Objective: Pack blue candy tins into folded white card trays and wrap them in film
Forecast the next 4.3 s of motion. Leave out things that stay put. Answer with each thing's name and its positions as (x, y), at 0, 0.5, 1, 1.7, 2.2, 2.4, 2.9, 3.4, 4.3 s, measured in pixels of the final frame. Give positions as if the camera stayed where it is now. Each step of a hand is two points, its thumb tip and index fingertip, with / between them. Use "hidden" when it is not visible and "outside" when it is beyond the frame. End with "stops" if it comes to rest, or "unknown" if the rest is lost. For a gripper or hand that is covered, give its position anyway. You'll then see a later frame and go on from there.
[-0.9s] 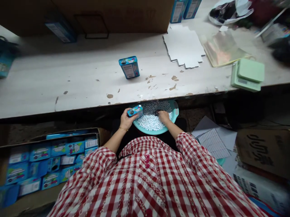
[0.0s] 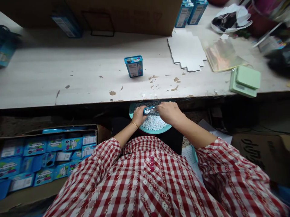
blue candy tin: (149, 111) (142, 111) (138, 110) (145, 111) (141, 111) (135, 110) (145, 112) (144, 112) (143, 111)
narrow metal scoop: (154, 110) (154, 114) (158, 111) (159, 109) (153, 115) (153, 114) (155, 111) (165, 111) (155, 111)
left hand: (146, 114)/(147, 108) (144, 114)/(140, 108) (140, 114)/(137, 108) (145, 115)/(144, 109) (142, 114)/(137, 107) (137, 114)/(133, 107) (144, 116)/(145, 109) (144, 116)/(143, 109) (143, 115)/(143, 108)
right hand: (161, 109)/(160, 111) (159, 116)/(156, 115) (168, 112)/(165, 111) (172, 109)/(168, 110) (156, 114)/(154, 114) (162, 114)/(159, 113) (166, 110)/(162, 111) (175, 111)/(171, 110) (166, 110)/(162, 111)

